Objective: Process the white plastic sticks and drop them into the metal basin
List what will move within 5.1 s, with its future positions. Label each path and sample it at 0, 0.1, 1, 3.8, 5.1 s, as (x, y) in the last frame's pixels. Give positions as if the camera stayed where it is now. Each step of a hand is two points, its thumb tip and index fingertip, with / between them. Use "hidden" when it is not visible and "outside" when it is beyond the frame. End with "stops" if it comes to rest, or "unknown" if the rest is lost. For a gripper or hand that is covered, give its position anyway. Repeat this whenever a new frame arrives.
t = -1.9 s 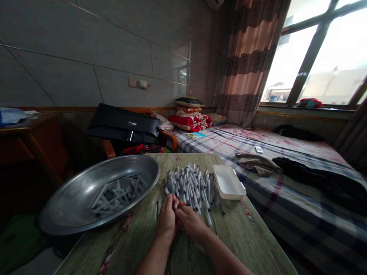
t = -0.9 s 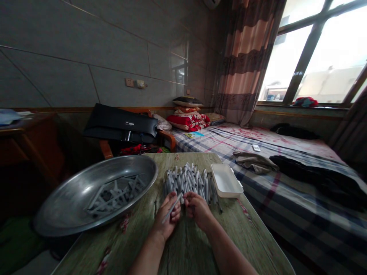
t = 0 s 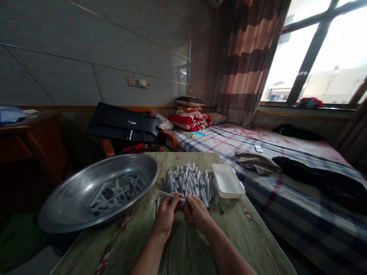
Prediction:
white plastic pen-like stick: (171, 196) (172, 196) (172, 196) (183, 212) hidden
left hand: (180, 195)/(182, 197) (179, 195)/(180, 197) (180, 196)/(181, 197) (188, 206)/(188, 202) unknown
right hand: (188, 193)/(187, 205) (187, 194)/(186, 205) (186, 195)/(184, 203) (190, 199)/(189, 192) (205, 197)/(202, 194)

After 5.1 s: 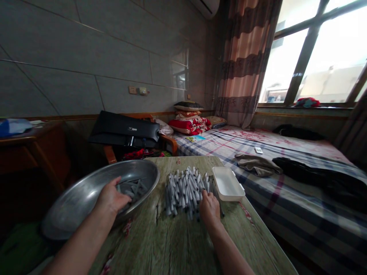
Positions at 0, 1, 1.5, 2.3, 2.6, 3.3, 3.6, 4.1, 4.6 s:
white plastic pen-like stick: hidden (197, 195) (188, 201) (175, 209) (178, 207) (175, 204) (175, 204) stops
right hand: (206, 200)/(203, 197) (198, 198)/(197, 199) (190, 203)/(187, 206) (174, 212)/(174, 222) (179, 207)/(180, 216) (176, 207)/(177, 217) (177, 207)/(179, 218) (178, 212)/(178, 218) (174, 210)/(176, 219)

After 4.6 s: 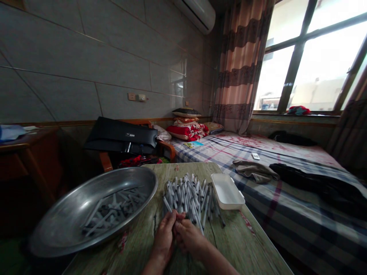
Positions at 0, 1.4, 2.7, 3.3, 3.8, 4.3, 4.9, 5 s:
left hand: (175, 211)/(178, 215) (175, 213)/(176, 213) (171, 209)/(173, 214) (170, 208)/(172, 214) (169, 208)/(170, 214) (169, 208)/(170, 213) (174, 211)/(176, 213) (174, 210)/(176, 213)
right hand: (173, 221)/(174, 231) (173, 221)/(172, 229) (175, 226)/(170, 225) (172, 223)/(171, 233) (170, 227)/(168, 232) (170, 226)/(166, 218) stops

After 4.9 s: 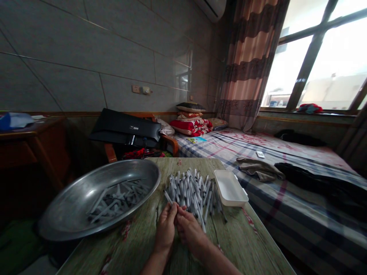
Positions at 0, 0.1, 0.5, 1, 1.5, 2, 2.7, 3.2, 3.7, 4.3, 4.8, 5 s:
white plastic pen-like stick: (172, 205) (172, 205) (172, 204) (168, 205) (170, 209) (164, 221) (165, 216) (156, 211) (169, 218) (177, 201) (172, 202) (171, 202)
left hand: (177, 204)/(179, 206) (177, 204)/(178, 207) (177, 203)/(178, 207) (167, 201)/(172, 212) (169, 200)/(169, 202) (151, 197)/(157, 213) (153, 194)/(160, 209) (146, 196)/(155, 207) (176, 201)/(176, 202) (179, 206)/(182, 199) (178, 203)/(179, 203) (176, 202)/(177, 202)
right hand: (176, 215)/(171, 212) (176, 213)/(171, 211) (176, 218)/(172, 209) (167, 227)/(171, 230) (174, 221)/(175, 231) (168, 229)/(175, 242) (172, 221)/(173, 234) (179, 225)/(178, 229) (186, 210)/(185, 210) (192, 201)/(194, 205) (188, 202)/(187, 217) (185, 206)/(186, 215)

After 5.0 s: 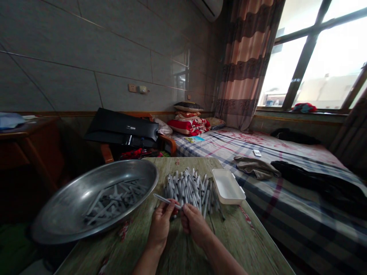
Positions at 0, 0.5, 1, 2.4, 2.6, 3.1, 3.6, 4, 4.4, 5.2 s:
white plastic pen-like stick: (169, 202) (167, 202) (167, 202) (158, 202) (167, 206) (172, 219) (175, 217) (161, 209) hidden hidden
left hand: (174, 201)/(175, 202) (173, 201)/(174, 202) (173, 202)/(174, 203) (166, 201)/(165, 199) (171, 201)/(174, 207) (174, 208)/(176, 208) (181, 213)/(183, 208) (164, 199)/(165, 196) unknown
right hand: (183, 205)/(184, 214) (181, 210)/(183, 212) (181, 211)/(181, 209) (186, 205)/(186, 209) (180, 213)/(179, 215) (199, 194)/(192, 202) (191, 202)/(180, 209) (202, 193)/(201, 194) (198, 203)/(195, 200) (196, 201)/(195, 199)

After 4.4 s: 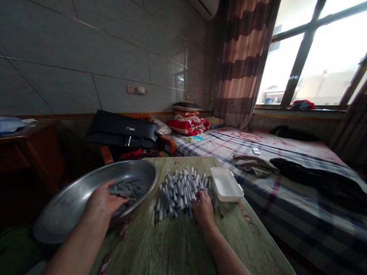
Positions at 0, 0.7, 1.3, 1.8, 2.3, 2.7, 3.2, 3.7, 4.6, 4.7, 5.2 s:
white plastic pen-like stick: hidden (195, 195) (180, 207) (178, 216) (178, 213) (177, 212) (176, 212) (170, 203) (171, 216) (169, 210) (169, 202)
right hand: (197, 201)/(194, 198) (195, 200)/(194, 197) (182, 202)/(184, 206) (178, 212)/(174, 211) (175, 212)/(176, 213) (175, 210)/(176, 213) (177, 211)/(176, 215) (171, 216)/(175, 223) (186, 200)/(186, 202) (186, 200)/(187, 203) (186, 199)/(185, 209)

